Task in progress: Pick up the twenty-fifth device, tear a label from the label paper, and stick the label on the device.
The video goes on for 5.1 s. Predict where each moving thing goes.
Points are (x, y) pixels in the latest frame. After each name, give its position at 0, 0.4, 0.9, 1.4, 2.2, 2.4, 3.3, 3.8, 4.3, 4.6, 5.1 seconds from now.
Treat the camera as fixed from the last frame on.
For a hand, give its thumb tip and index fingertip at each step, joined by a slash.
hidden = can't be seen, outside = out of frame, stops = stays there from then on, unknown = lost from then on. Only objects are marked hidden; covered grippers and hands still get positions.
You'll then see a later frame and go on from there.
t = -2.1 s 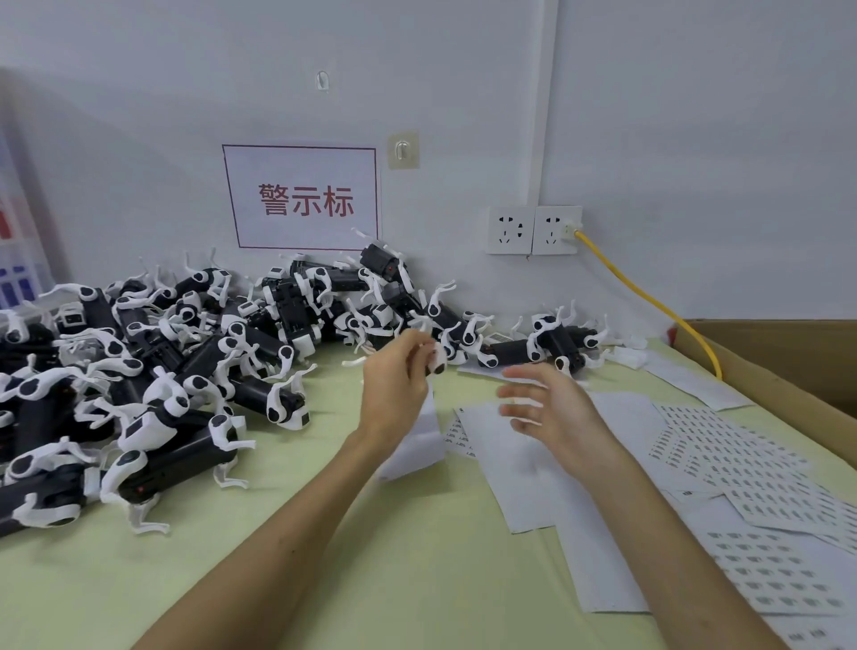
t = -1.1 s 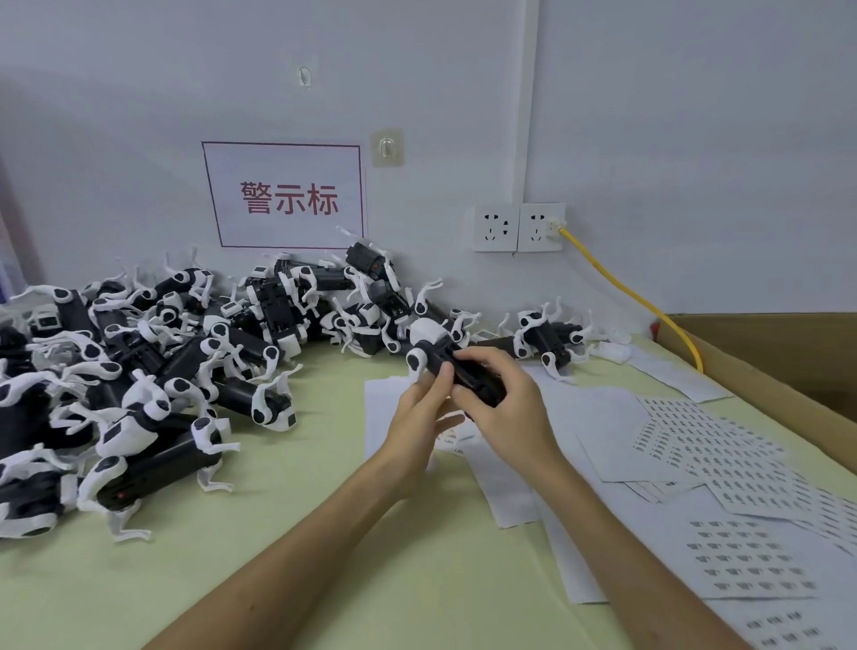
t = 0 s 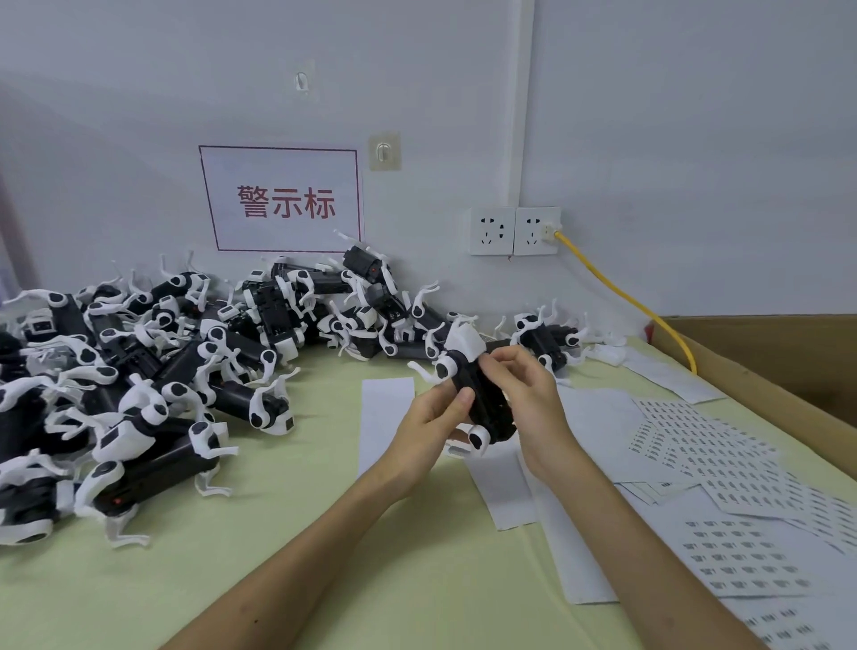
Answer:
black and white robot dog device: (478, 389) (424, 357) (367, 349) (352, 349) (428, 382) (435, 387) (431, 388) (341, 375) (408, 372) (440, 390) (440, 386)
short white label paper strip: (384, 418) (406, 453) (395, 425) (447, 397) (470, 398) (475, 410) (472, 419) (378, 370) (367, 371) stops
left hand: (466, 387)/(484, 389) (408, 348)/(446, 359) (363, 335)/(388, 356) (347, 322)/(392, 332) (423, 376)/(462, 380) (439, 378)/(471, 388) (425, 377)/(460, 386) (350, 356)/(344, 358) (417, 376)/(425, 372) (437, 385)/(464, 378) (436, 377)/(473, 379)
right hand: (479, 357)/(481, 366) (464, 376)/(453, 359) (425, 432)/(427, 442) (479, 371)/(477, 357) (473, 369)/(476, 352) (472, 370)/(473, 358) (487, 363)/(478, 372) (496, 367)/(492, 339) (493, 376)/(485, 334) (485, 385)/(473, 339) (477, 386)/(470, 340)

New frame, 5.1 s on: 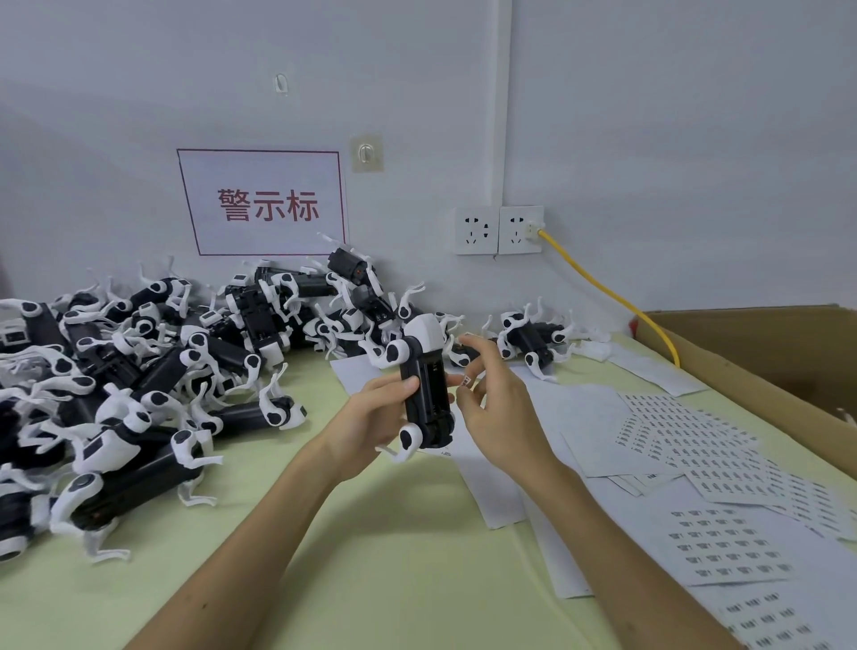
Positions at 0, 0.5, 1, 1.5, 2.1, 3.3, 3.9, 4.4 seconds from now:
black and white robot dog device: (426, 386) (412, 370) (415, 371) (423, 375) (384, 358) (384, 348) stops
left hand: (422, 376)/(459, 377) (408, 355)/(445, 358) (414, 359)/(450, 362) (424, 368)/(456, 368) (393, 356)/(403, 347) (406, 357)/(419, 363) stops
right hand: (463, 385)/(456, 339) (455, 388)/(460, 321) (463, 365)/(459, 360) (461, 365)/(457, 367) (464, 368)/(448, 356) (423, 385)/(396, 359) stops

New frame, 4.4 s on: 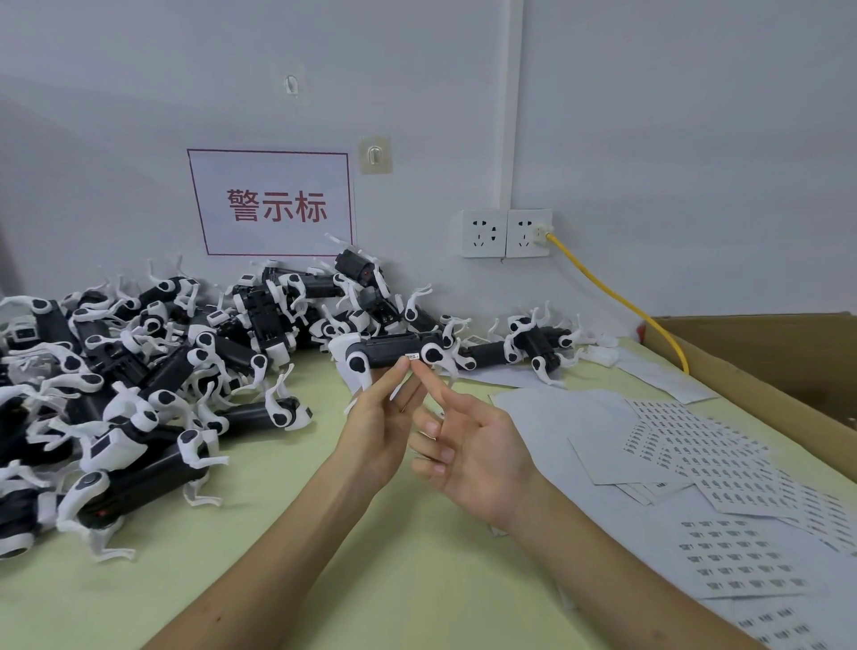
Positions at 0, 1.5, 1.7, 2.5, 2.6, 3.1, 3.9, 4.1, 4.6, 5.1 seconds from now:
black and white robot dog device: (391, 351) (380, 361) (375, 361) (377, 364) (380, 362) (389, 358) (433, 358) (459, 379) (813, 348) hidden
short white label paper strip: (348, 379) (348, 379) (348, 379) (348, 379) (348, 379) (348, 379) (348, 379) (348, 379) (373, 384) (369, 391)
left hand: (413, 356)/(429, 371) (399, 370)/(391, 375) (391, 371)/(390, 373) (384, 362)/(400, 377) (390, 360)/(406, 377) (405, 364)/(409, 382) (424, 371)/(442, 389) (426, 393)/(444, 389) (405, 407)/(410, 397) (399, 426)/(404, 417)
right hand: (429, 392)/(402, 363) (430, 387)/(391, 377) (432, 388)/(396, 375) (462, 376)/(426, 361) (464, 375)/(429, 362) (470, 372)/(437, 359) (432, 378)/(434, 372) (479, 363)/(456, 393) (695, 388)/(681, 384) (542, 387)/(552, 376)

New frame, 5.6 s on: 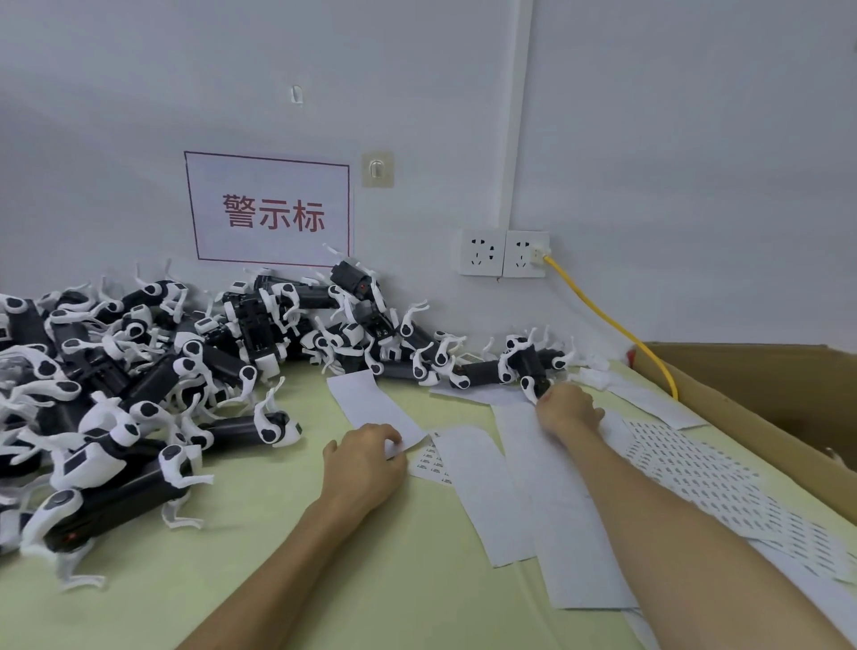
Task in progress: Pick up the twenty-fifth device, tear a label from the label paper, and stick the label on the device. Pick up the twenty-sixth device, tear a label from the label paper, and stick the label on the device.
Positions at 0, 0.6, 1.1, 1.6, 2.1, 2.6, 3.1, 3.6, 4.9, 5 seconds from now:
black and white robot dog device: (352, 280) (352, 280) (352, 280) (338, 291) (345, 386) (423, 391) (410, 390) (424, 383) (392, 389) (376, 394)
black and white robot dog device: (529, 369) (539, 369) (553, 381) stops
left hand: (391, 448)/(397, 437) (392, 448)/(399, 438) (393, 449)/(400, 438) (391, 452)/(398, 441) (391, 430)/(395, 418) (439, 415)/(450, 400) (401, 371)/(435, 380) (406, 376)/(438, 377) (372, 372)/(404, 381) (358, 369)/(386, 378)
right hand: (555, 396)/(551, 399) (569, 369)/(561, 367) (427, 336)/(452, 293) (355, 324)/(350, 301) (368, 365)/(367, 375) (472, 375)/(462, 374) (459, 399)/(447, 379) (441, 395)/(445, 377) (433, 411)/(425, 394) (422, 441)/(429, 413)

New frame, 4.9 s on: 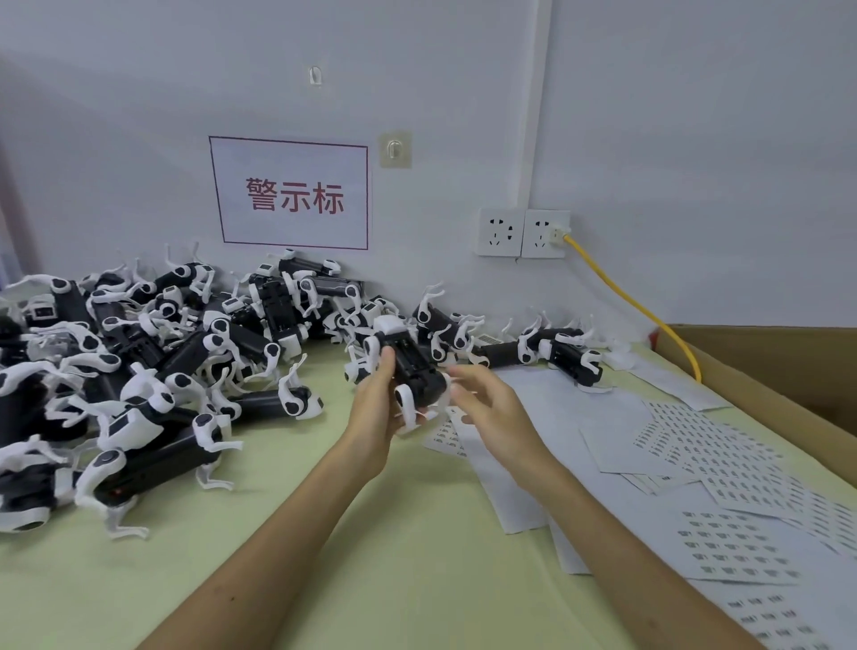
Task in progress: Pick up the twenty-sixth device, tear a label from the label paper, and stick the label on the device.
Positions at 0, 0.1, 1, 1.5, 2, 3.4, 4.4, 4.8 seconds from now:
black and white robot dog device: (408, 365) (393, 369) (379, 380) (383, 385) (365, 386) (408, 382) stops
short white label paper strip: (355, 375) (355, 375) (355, 375) (355, 375) (355, 375) (442, 435) (431, 438) (434, 440)
long white label paper strip: (503, 482) (503, 482) (510, 496) (509, 480) (499, 515) (497, 479) (487, 487) (494, 491)
left hand: (389, 347)/(420, 357) (376, 345)/(403, 354) (393, 354)/(391, 367) (415, 375)/(409, 374) (385, 365)/(387, 376) (436, 364)/(455, 362) (443, 378)/(434, 375) (446, 382)/(436, 377)
right hand: (449, 385)/(441, 369) (438, 415)/(445, 389) (451, 437)/(464, 397) (469, 413)/(485, 374) (437, 431)/(422, 428) (468, 391)/(461, 344) (456, 381)/(449, 364) (452, 381)/(447, 372)

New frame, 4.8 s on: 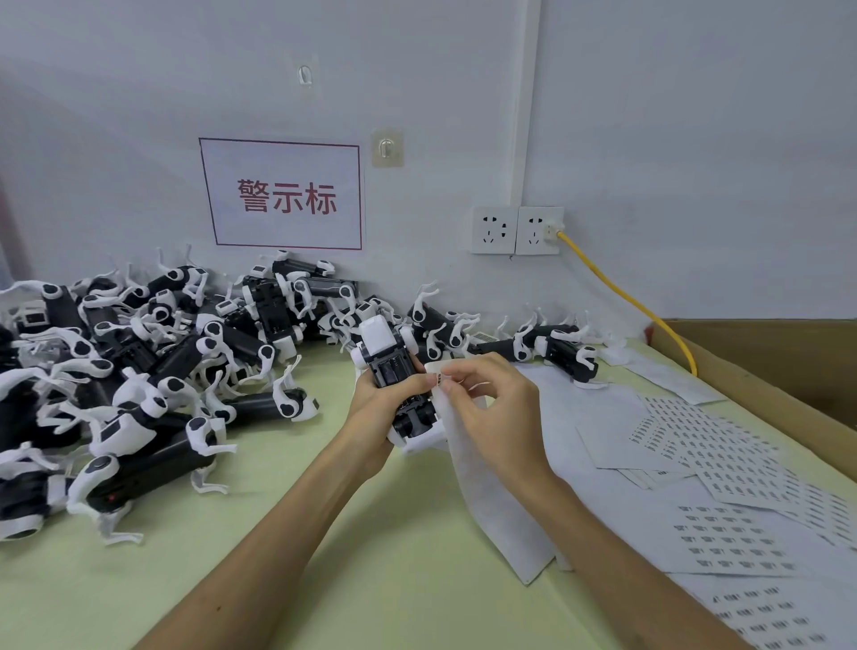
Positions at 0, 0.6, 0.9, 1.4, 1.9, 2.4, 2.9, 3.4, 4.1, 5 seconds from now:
right hand: (446, 380)/(441, 371) (446, 385)/(442, 377) (447, 385)/(440, 377) (448, 385)/(445, 383) (445, 382)/(450, 382) (445, 382)/(446, 379) (447, 381)/(450, 383) (449, 384)/(453, 391) (448, 376)/(445, 375) (450, 376)/(443, 378)

